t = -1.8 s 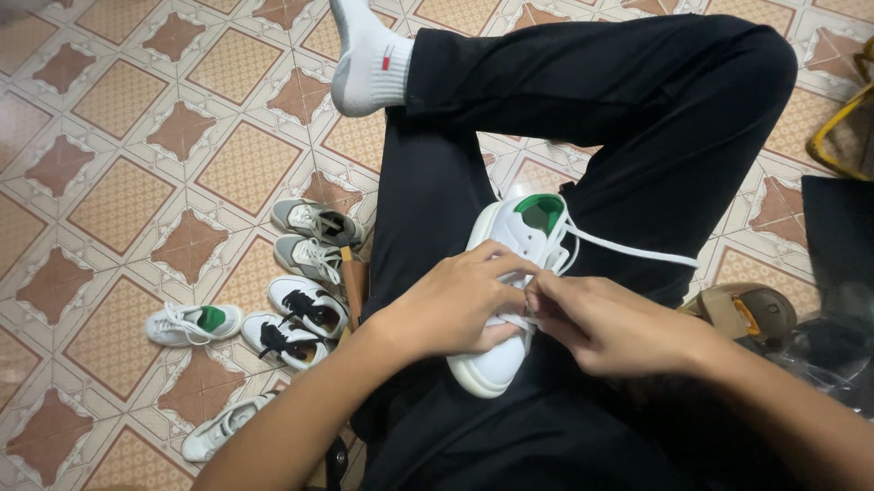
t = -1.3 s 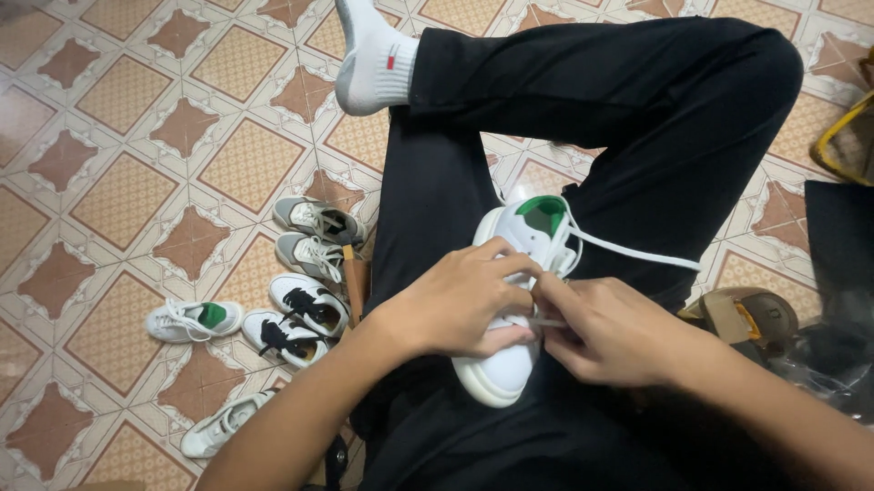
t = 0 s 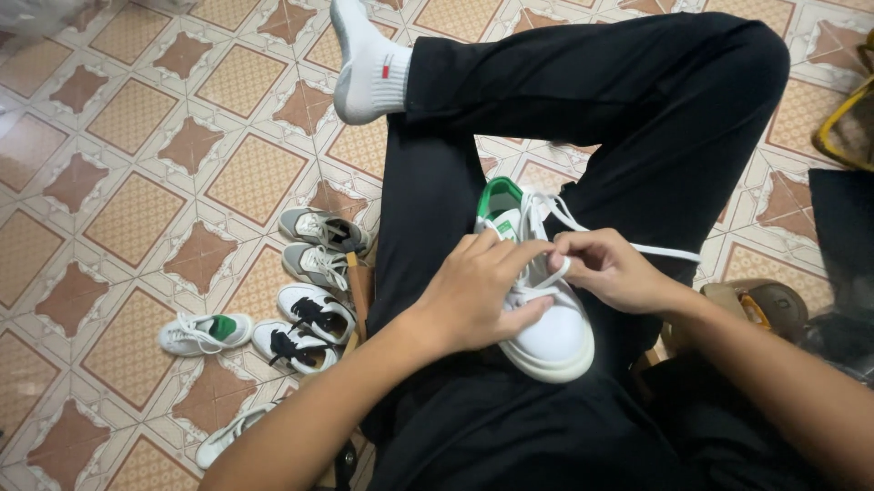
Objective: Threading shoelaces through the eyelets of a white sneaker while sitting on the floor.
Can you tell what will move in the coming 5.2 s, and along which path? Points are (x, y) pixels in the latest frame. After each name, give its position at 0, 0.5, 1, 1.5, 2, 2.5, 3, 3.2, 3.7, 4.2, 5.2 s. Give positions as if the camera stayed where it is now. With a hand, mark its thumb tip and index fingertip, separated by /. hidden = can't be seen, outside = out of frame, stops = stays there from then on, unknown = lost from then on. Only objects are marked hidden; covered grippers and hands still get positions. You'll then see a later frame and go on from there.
white shoelace: (554, 265) (555, 273) (565, 277) (564, 275) (565, 275) (566, 272) (559, 259) (571, 255) (567, 259) (556, 249) (574, 232)
left hand: (545, 302)/(547, 250) (542, 308)/(535, 269) (541, 311)/(529, 275) (532, 308)/(527, 271) (533, 313)/(532, 274) (526, 310)/(525, 274) (526, 309)/(527, 268) (527, 310)/(530, 269) (549, 305)/(529, 276) (527, 281)/(524, 277) (524, 282)/(521, 271)
right hand: (545, 267)/(551, 279) (543, 283)/(563, 293) (554, 285)/(593, 293) (562, 266)/(543, 274) (557, 290)/(588, 294) (566, 267)/(548, 282) (548, 280)/(557, 287) (596, 238)/(601, 245) (557, 257)/(553, 252) (542, 289)/(542, 280) (622, 214)/(625, 204)

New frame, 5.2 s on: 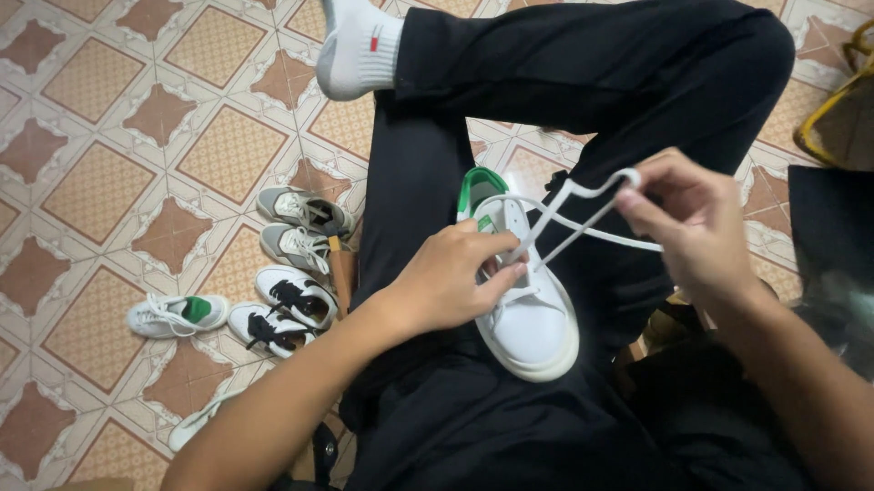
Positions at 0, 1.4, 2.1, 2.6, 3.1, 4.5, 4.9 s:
white shoelace: (571, 218) (654, 213) (527, 243) (524, 245) (521, 246) (510, 267) (504, 270)
left hand: (519, 269)/(516, 258) (503, 258)/(504, 260) (486, 265)/(500, 244) (496, 289)/(506, 277) (502, 284)/(513, 275) (489, 318)/(464, 307) (495, 276)/(492, 266)
right hand: (621, 202)/(625, 191) (827, 134)/(848, 92) (522, 303)/(529, 293) (514, 289)/(525, 304) (515, 271)/(518, 296) (504, 294)/(520, 312) (513, 279)/(532, 304)

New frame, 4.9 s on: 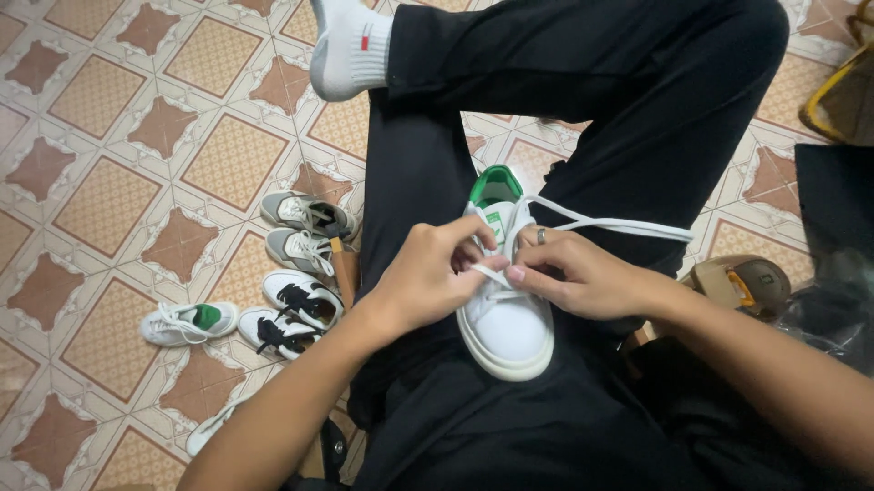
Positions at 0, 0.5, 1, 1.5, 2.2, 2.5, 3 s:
white shoelace: (500, 265) (497, 275) (492, 276) (485, 277) (475, 259) (467, 254) (456, 263)
left hand: (491, 271)/(487, 262) (512, 262)/(489, 261) (497, 256)/(479, 249) (492, 254)/(458, 247) (428, 238)/(417, 251) (393, 187)/(410, 210) (358, 208)/(351, 215)
right hand: (509, 273)/(529, 297) (517, 270)/(527, 294) (523, 271)/(533, 290) (524, 273)/(537, 292) (530, 271)/(543, 290) (531, 264)/(546, 286) (534, 270)/(556, 288)

